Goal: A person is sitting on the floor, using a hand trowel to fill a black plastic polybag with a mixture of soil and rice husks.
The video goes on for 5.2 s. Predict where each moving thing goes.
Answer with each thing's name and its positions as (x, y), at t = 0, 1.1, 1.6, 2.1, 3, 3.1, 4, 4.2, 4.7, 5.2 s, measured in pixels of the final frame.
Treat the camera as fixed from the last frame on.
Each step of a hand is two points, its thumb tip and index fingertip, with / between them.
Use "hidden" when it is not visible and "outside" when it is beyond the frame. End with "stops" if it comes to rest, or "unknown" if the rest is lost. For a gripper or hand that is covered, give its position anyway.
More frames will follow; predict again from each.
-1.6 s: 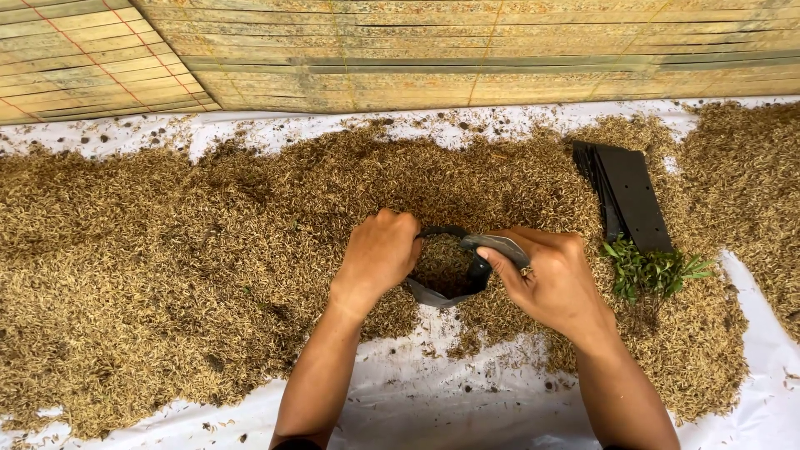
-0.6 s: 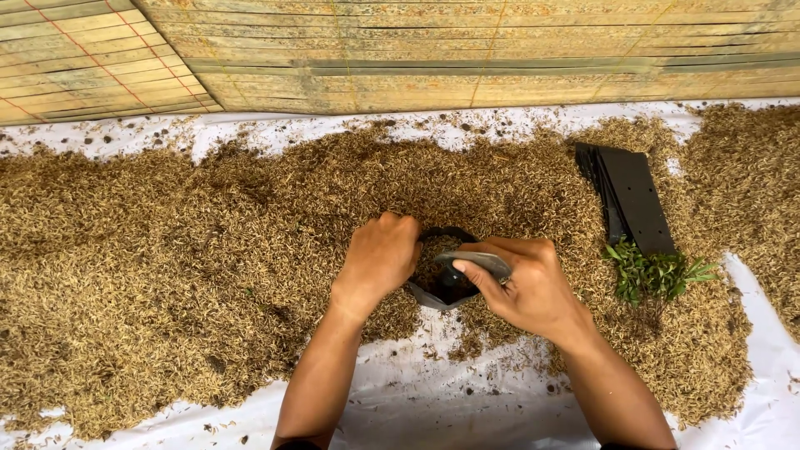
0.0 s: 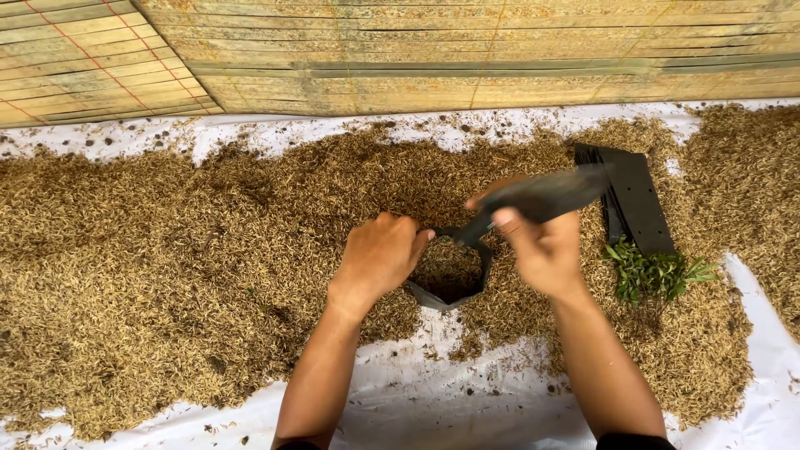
dark metal hand trowel: (531, 202) (453, 186) (458, 186) (485, 229) (484, 255) (485, 254) (514, 269) (538, 265) (463, 193) (451, 194)
right hand: (489, 206)/(480, 199) (471, 182)/(461, 180) (488, 179)/(469, 169) (529, 222)/(504, 198) (490, 214)/(497, 233) (499, 218)/(500, 227) (539, 244)/(528, 245) (564, 241)/(577, 258) (466, 186)/(476, 187) (465, 183)/(449, 176)

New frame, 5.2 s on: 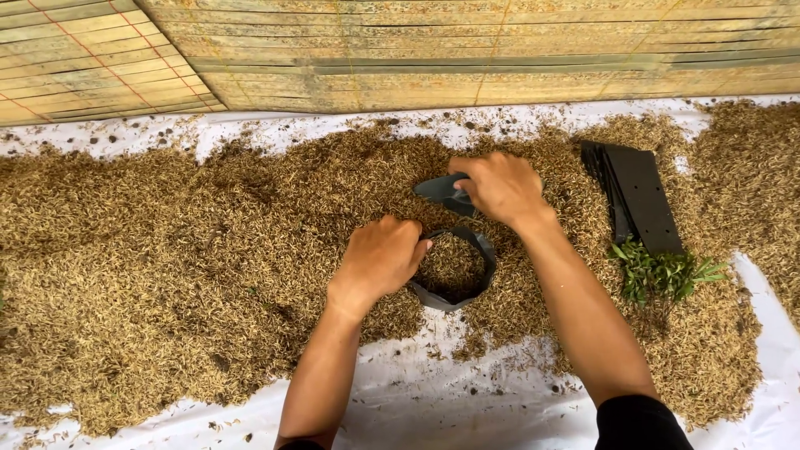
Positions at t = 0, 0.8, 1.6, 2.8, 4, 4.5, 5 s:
dark metal hand trowel: (455, 193) (438, 202) (497, 211) (510, 284) (491, 223) (470, 243) (456, 253)
left hand: (419, 244)/(412, 242) (406, 250)/(412, 250) (417, 245)/(413, 244) (414, 233)/(406, 250) (406, 248)/(414, 245) stops
right hand: (469, 181)/(453, 174) (449, 196)/(436, 190) (518, 214)/(507, 196) (545, 305)/(543, 289) (478, 232)/(468, 220) (463, 242)/(451, 236) (456, 246)/(443, 244)

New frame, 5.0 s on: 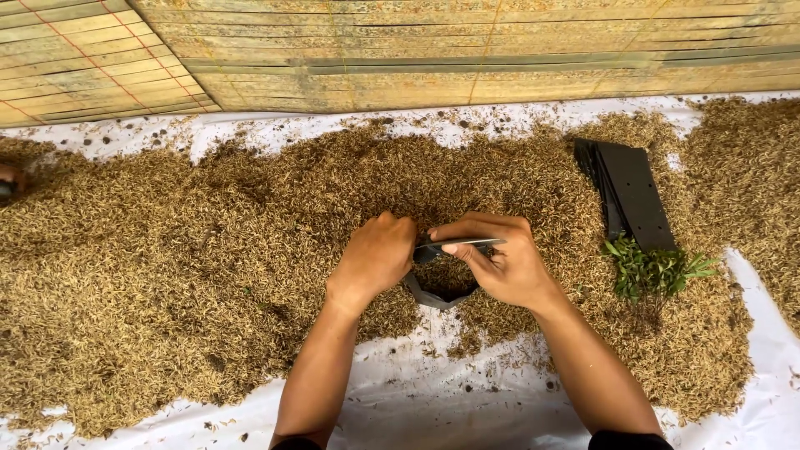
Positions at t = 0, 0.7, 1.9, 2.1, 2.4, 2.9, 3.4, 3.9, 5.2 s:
dark metal hand trowel: (450, 247) (444, 257) (461, 229) (463, 226) (476, 225) (488, 230) (493, 248) (494, 260) (457, 272)
left hand: (395, 246)/(405, 244) (401, 244)/(409, 245) (399, 241)/(417, 235) (404, 240)/(418, 234) (406, 237)/(419, 235) (407, 240)/(418, 238) (407, 249)/(413, 242) (408, 248)/(411, 242) (409, 249)/(411, 253)
right hand: (450, 241)/(437, 239) (439, 252)/(427, 249) (464, 225)/(451, 220) (465, 222)/(454, 215) (474, 223)/(462, 219) (487, 232)/(475, 223) (492, 252)/(478, 247) (490, 262)/(477, 259) (457, 266)/(442, 265)

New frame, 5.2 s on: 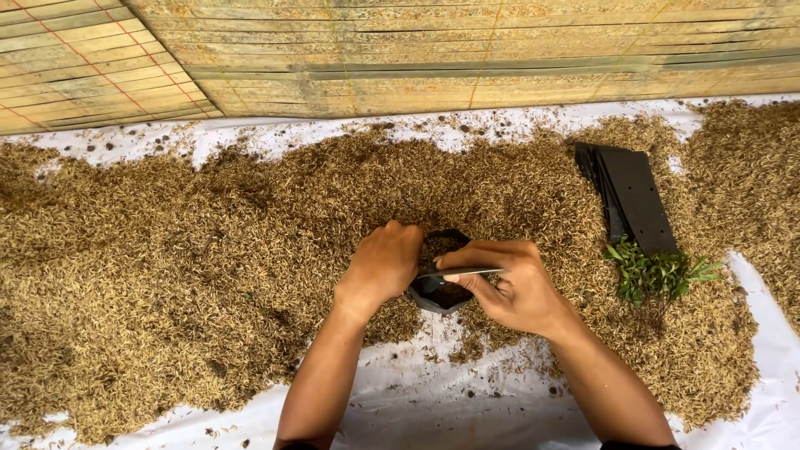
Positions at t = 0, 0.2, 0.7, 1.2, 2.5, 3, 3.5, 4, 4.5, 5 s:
dark metal hand trowel: (455, 275) (449, 270) (450, 255) (479, 239) (453, 233) (468, 229) (485, 232) (486, 246) (488, 261) (446, 287)
right hand: (455, 269)/(440, 268) (450, 265)/(435, 264) (453, 252)/(440, 250) (475, 237)/(466, 234) (451, 233)/(442, 226) (464, 225)/(454, 220) (481, 231)/(469, 224) (482, 248)/(469, 243) (482, 259)/(471, 255) (451, 279)/(437, 278)

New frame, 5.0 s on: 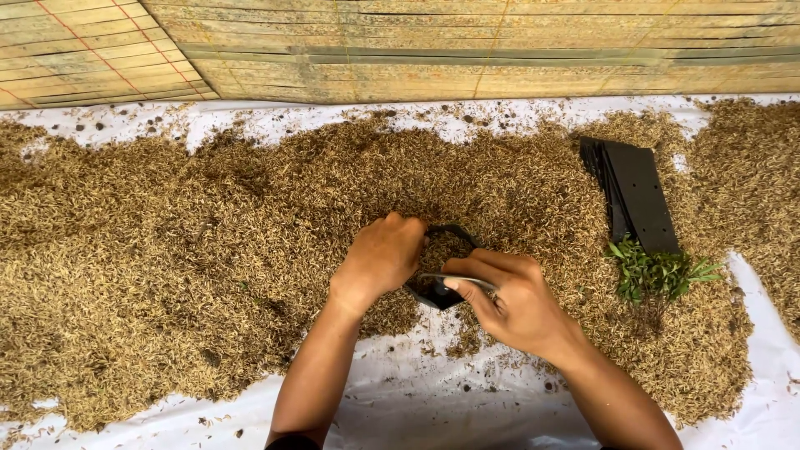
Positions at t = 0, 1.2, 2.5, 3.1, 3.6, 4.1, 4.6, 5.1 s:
dark metal hand trowel: (450, 284) (476, 222) (455, 271) (454, 242) (450, 217) (491, 145) (427, 141) (473, 163)
right hand: (455, 276)/(441, 275) (473, 223)/(461, 216) (458, 267)/(447, 264) (452, 239)/(440, 235) (447, 228)/(432, 220) (510, 141)/(510, 133) (440, 136)/(435, 135) (491, 155)/(488, 161)

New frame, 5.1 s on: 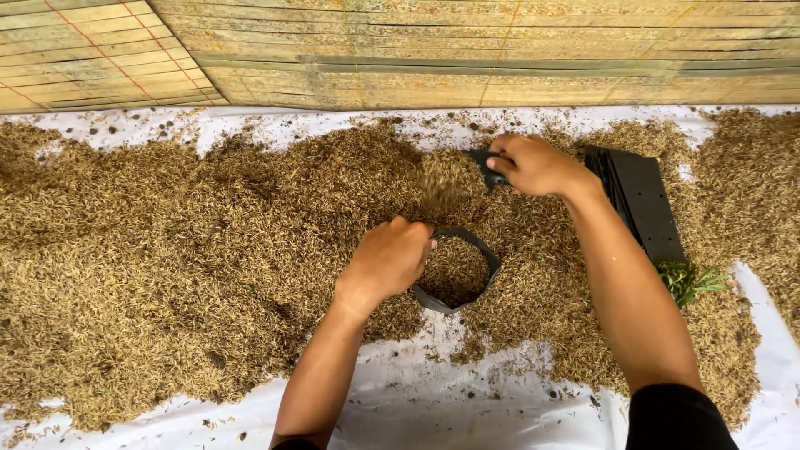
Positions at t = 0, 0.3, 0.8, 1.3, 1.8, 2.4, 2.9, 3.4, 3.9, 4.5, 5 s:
dark metal hand trowel: (481, 170) (511, 194) (494, 273) (490, 263) (499, 271) (567, 229) (469, 148) (447, 160) (476, 199) (536, 186) (487, 257)
left hand: (413, 252)/(420, 256) (416, 247)/(421, 250) (425, 236)/(417, 250) (413, 249)/(420, 248) (416, 250)/(424, 247) (422, 238)/(412, 251) (414, 253)/(418, 254) (413, 255)/(418, 257) (414, 247)/(417, 246) (427, 251)/(436, 238) (416, 248)/(424, 244)
right hand: (500, 162)/(496, 168) (536, 219)/(521, 178) (530, 287)/(512, 258) (529, 277)/(512, 237) (539, 286)/(527, 245) (610, 241)/(613, 213) (492, 159)/(490, 143) (468, 178)/(460, 150) (508, 223)/(492, 181) (524, 213)/(517, 210) (468, 262)/(461, 259)

